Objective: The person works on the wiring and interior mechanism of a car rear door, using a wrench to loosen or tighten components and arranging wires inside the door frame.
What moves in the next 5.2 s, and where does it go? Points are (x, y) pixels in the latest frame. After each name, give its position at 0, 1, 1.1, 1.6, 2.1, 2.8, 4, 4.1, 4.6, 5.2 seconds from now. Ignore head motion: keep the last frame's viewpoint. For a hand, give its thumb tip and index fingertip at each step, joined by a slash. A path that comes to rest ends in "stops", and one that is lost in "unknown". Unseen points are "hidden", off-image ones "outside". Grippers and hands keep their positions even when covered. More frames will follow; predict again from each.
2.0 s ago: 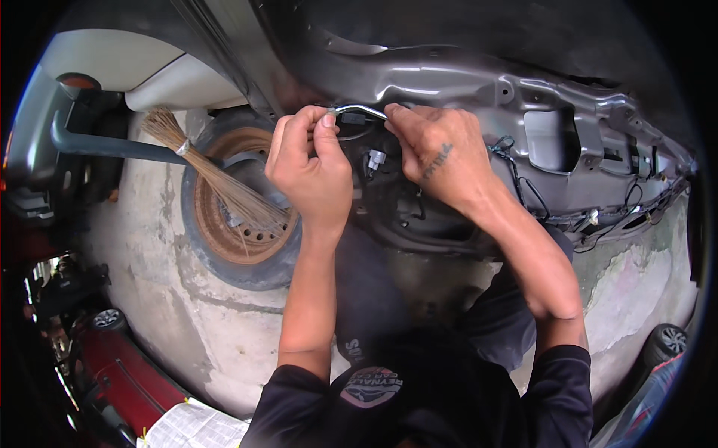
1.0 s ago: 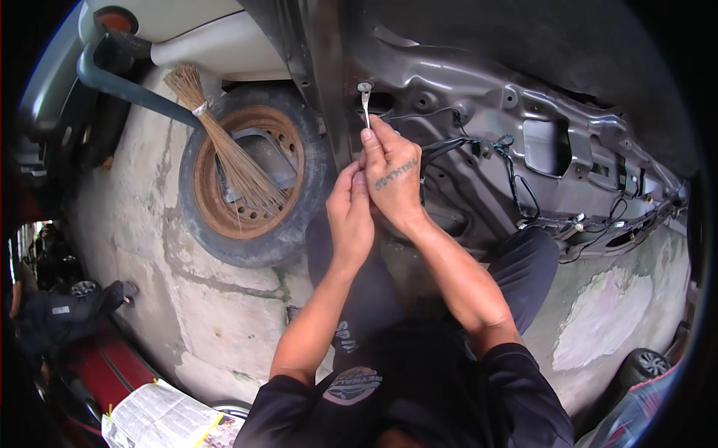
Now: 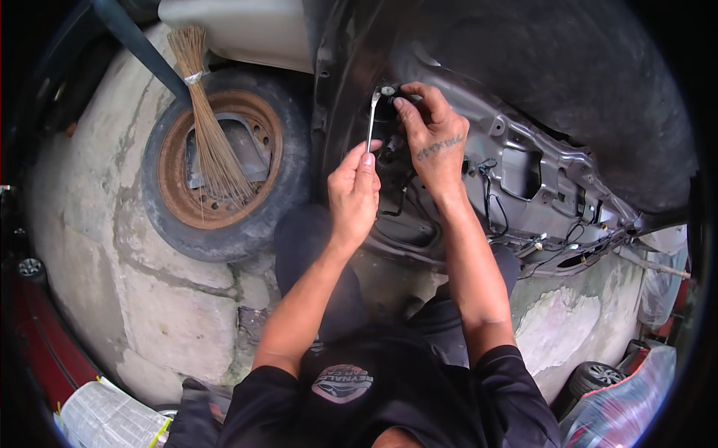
bent silver metal wrench (pry tool): (371, 125) (364, 117) (363, 118) (375, 124) (363, 121) (349, 106) (370, 145) (373, 144) (421, 112) (407, 106)
left hand: (370, 156)/(381, 146) (349, 144)/(354, 135) (349, 143)/(354, 133) (360, 150)/(364, 140) (346, 151)/(349, 138) (326, 139)/(329, 123) (355, 170)/(365, 167) (366, 175)/(377, 170) (383, 98)/(381, 86) (376, 92)/(375, 88)
right hand: (403, 103)/(408, 92) (398, 98)/(403, 89) (400, 96)/(406, 87) (415, 102)/(416, 91) (415, 103)/(415, 93) (398, 105)/(400, 93) (377, 160)/(369, 150) (371, 167)/(362, 159) (436, 135)/(432, 122) (429, 138)/(422, 118)

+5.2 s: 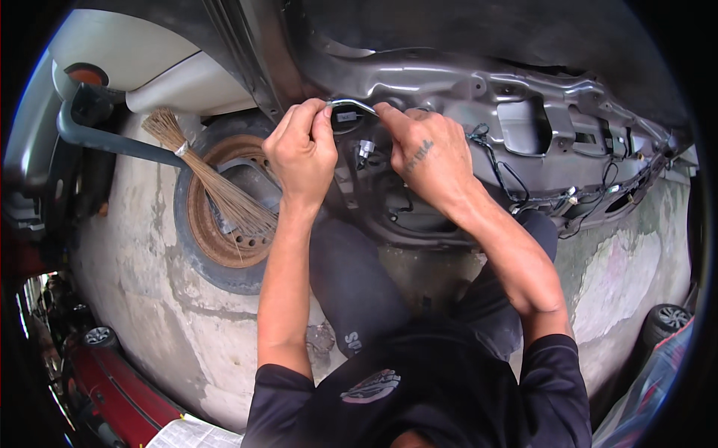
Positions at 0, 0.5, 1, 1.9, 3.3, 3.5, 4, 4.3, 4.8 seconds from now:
bent silver metal wrench (pry tool): (363, 106) (357, 109) (360, 107) (354, 89) (335, 156) (325, 151) (322, 140) (323, 134) (331, 131)
left hand: (325, 108)/(321, 105) (320, 111)/(318, 109) (322, 111)/(319, 109) (337, 103)/(334, 102) (337, 187)/(332, 168) (322, 181)/(319, 166) (319, 176)/(316, 158) (318, 168)/(313, 153) (327, 163)/(322, 149)
right hand: (399, 130)/(384, 111) (399, 133)/(377, 112) (399, 128)/(381, 109) (398, 102)/(398, 94) (347, 162)/(349, 160) (351, 113)/(344, 102) (342, 104)/(341, 97) (343, 104)/(340, 96) (352, 103)/(349, 94)

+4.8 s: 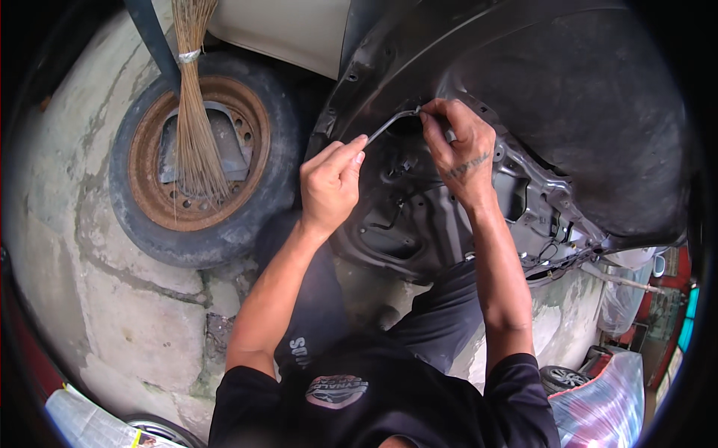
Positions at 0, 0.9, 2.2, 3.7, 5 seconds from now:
bent silver metal wrench (pry tool): (381, 128) (381, 127) (444, 120) (444, 119) (410, 133)
left hand: (357, 154)/(363, 139) (357, 149)/(363, 134) (401, 111)/(401, 103) (400, 111)/(395, 99) (397, 109)/(395, 98)
right hand: (426, 117)/(430, 109) (428, 119)/(431, 110) (471, 158)/(466, 136) (457, 159)/(460, 129) (413, 156)/(416, 144)

